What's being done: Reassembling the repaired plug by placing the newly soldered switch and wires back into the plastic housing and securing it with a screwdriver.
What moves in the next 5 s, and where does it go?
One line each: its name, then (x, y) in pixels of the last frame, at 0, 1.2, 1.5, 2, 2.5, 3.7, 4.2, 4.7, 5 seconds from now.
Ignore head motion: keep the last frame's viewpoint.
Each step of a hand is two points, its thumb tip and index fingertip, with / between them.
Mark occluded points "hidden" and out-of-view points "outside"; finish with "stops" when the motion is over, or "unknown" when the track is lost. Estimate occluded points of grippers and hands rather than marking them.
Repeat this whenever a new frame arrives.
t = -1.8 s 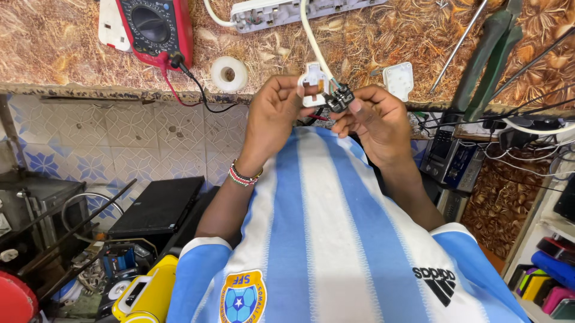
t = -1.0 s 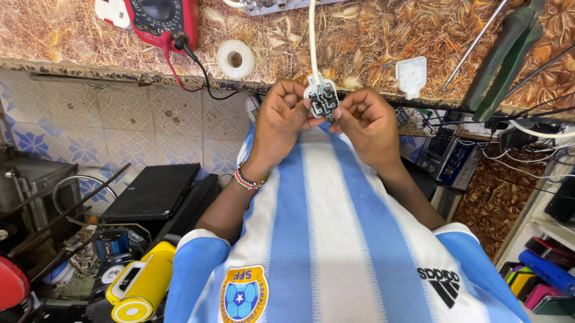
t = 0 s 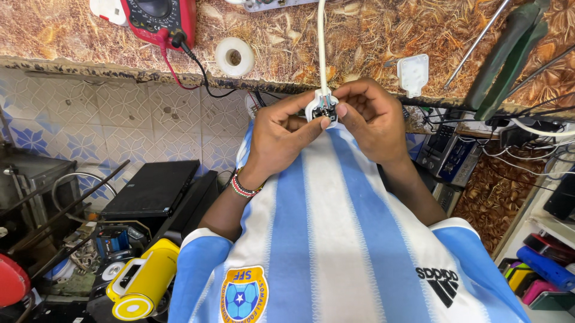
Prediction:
white plug base housing: (322, 108) (324, 116) (325, 117) (323, 119) (323, 120) (321, 104) (309, 103) (310, 112) (310, 115)
black switch insert on white cable: (324, 112) (326, 119) (326, 120) (323, 124) (324, 123) (323, 108) (308, 106) (309, 115) (307, 117)
white plug cover with red and green label: (412, 73) (412, 73) (412, 73) (412, 73) (412, 73) (380, 90) (336, 103) (336, 115) (327, 115)
left hand: (325, 127)/(318, 98) (324, 126)/(324, 97) (322, 113)/(326, 94) (322, 109)/(326, 90) (309, 111)/(319, 89) (326, 114)/(321, 83) (324, 118)/(320, 91) (330, 124)/(322, 104) (321, 125)/(315, 109)
right hand: (338, 109)/(338, 95) (335, 108)/(339, 97) (346, 108)/(340, 101) (338, 115)/(335, 103) (342, 110)/(337, 100) (369, 107)/(393, 76) (328, 126)/(346, 92) (341, 106)/(347, 101) (340, 110)/(346, 110)

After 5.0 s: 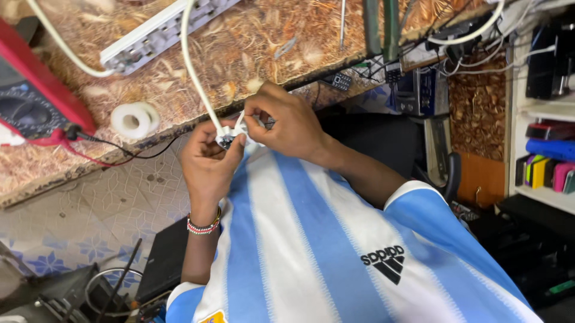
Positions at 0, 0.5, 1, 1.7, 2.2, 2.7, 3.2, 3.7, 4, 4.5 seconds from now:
white plug base housing: (228, 137) (232, 133) (214, 116) (204, 99) (206, 107) stops
black switch insert on white cable: (226, 140) (230, 137) (215, 118) (205, 101) (208, 109) stops
white plug cover with red and green label: (244, 128) (253, 133) (267, 68) stops
small black remote control: (339, 82) (339, 82) (339, 82) (334, 89) (331, 94) (312, 93) (308, 97) stops
left hand: (243, 141)/(231, 129) (248, 143)/(231, 124) (233, 118)/(204, 99) (226, 102)/(189, 81) (223, 112)/(189, 93) (224, 112)/(191, 93) (226, 107)/(192, 88) stops
right hand: (247, 121)/(250, 119) (256, 124)/(248, 105) (278, 71)/(279, 49) (334, 85)/(344, 68) (322, 87)/(327, 83) (299, 100)/(302, 78) (302, 91)/(302, 76) (312, 81)/(307, 78) (311, 83)/(306, 81) (306, 86)/(304, 86)

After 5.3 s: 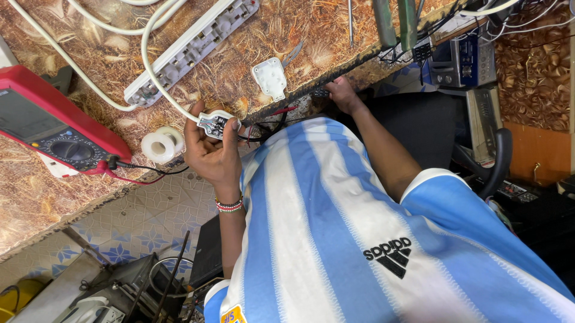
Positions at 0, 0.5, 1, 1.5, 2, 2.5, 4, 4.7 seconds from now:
white plug base housing: (217, 124) (216, 124) (217, 125) (217, 125) (216, 126) (216, 125) (221, 149) (222, 152)
black switch insert on white cable: (217, 126) (217, 126) (217, 127) (217, 126) (217, 127) (217, 127) (222, 151) (225, 154)
white plug cover with red and green label: (270, 77) (270, 77) (270, 77) (270, 77) (270, 77) (270, 77) (264, 83) (253, 118)
small black remote control: (321, 92) (321, 91) (321, 92) (322, 92) (321, 93) (321, 94) (277, 125) hidden
left hand: (234, 124)/(200, 109) (233, 124)/(200, 111) (233, 124)/(200, 111) (234, 125)/(200, 111) (233, 125)/(199, 111) (233, 125)/(200, 112) (237, 157)/(212, 126) (242, 167)/(202, 126)
right hand: (322, 85)/(319, 83) (324, 84)/(321, 83) (321, 82)/(320, 83) (323, 82)/(317, 79) (318, 84)/(314, 78) (318, 84)/(314, 77) (262, 124)/(256, 72) (252, 162)/(236, 108)

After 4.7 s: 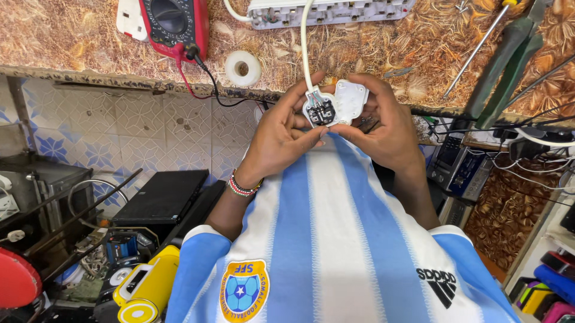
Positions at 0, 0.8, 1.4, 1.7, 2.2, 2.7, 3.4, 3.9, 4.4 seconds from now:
white plug base housing: (320, 109) (323, 113) (329, 111) (332, 111) (336, 111) (341, 109) (345, 113) stops
black switch insert on white cable: (322, 113) (325, 115) (330, 115) (333, 114) (337, 114) (337, 112) hidden hidden hidden
white plug cover with red and green label: (349, 101) (352, 104) (368, 100) (376, 108) (370, 112) (357, 117) (350, 123) stops
left hand: (328, 133)/(319, 78) (318, 129)/(319, 80) (322, 127)/(324, 82) (324, 126)/(328, 83) (328, 129)/(338, 88) (333, 120)/(349, 88) (344, 124)/(353, 95) (346, 130)/(353, 101) (340, 125)/(354, 99)
right hand: (333, 135)/(354, 83) (367, 122)/(359, 87) (386, 118)/(377, 85) (384, 129)/(391, 93) (385, 122)/(388, 111) (364, 136)/(365, 128) (356, 139)/(356, 136) (354, 135)/(358, 152) (351, 137)/(367, 116)

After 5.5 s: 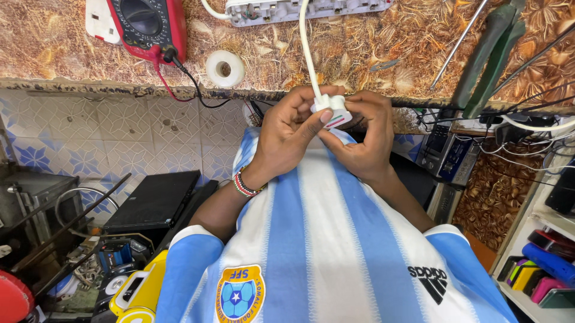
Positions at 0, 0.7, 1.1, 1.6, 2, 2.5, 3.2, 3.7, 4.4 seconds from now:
white plug base housing: (330, 108) (288, 128) (273, 138) (278, 113) (287, 110) (274, 112) (281, 114) (285, 112) (279, 115)
black switch insert on white cable: hidden hidden hidden hidden hidden (269, 113) (275, 120) (281, 117) hidden
white plug cover with red and green label: (334, 115) (288, 135) (271, 144) (276, 112) (285, 108) (250, 79) (252, 84) (260, 82) (270, 88)
left hand: (334, 117)/(338, 92) (293, 130)/(293, 102) (283, 131)/(285, 106) (297, 149)/(271, 81) (301, 139)/(285, 91) (239, 114)/(263, 79) (273, 110)/(235, 76) (282, 104)/(245, 71) (292, 111)/(255, 76)
right hand: (320, 130)/(350, 110) (297, 144)/(306, 103) (287, 147)/(277, 120) (302, 118)/(297, 93) (313, 114)/(311, 91) (300, 119)/(301, 95) (312, 111)/(309, 104) (303, 117)/(314, 112) (303, 117)/(318, 115)

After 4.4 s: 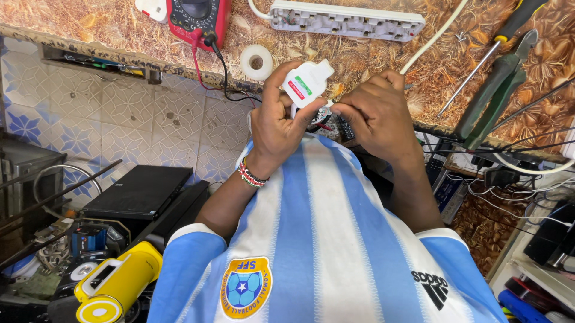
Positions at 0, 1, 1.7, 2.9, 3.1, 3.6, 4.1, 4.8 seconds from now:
white plug base housing: (310, 109) (318, 105) (323, 104) (326, 111) (326, 111) (322, 107) (326, 105) (331, 110)
white plug cover with red and green label: (306, 83) (302, 74) (315, 88) (328, 109) (329, 109) (324, 111) (328, 112) (332, 116)
left hand: (323, 107)/(294, 69) (315, 95)/(298, 60) (325, 112)/(314, 75) (293, 105)/(329, 81) (308, 116)/(329, 75) (334, 124)/(335, 84) (330, 125)/(334, 90) (330, 129)/(331, 103)
right hand: (333, 113)/(344, 116) (327, 116)/(334, 102) (343, 104)/(355, 64) (333, 129)/(336, 93) (331, 129)/(334, 97) (337, 116)/(333, 104) (333, 130)/(346, 101) (341, 120)/(346, 100)

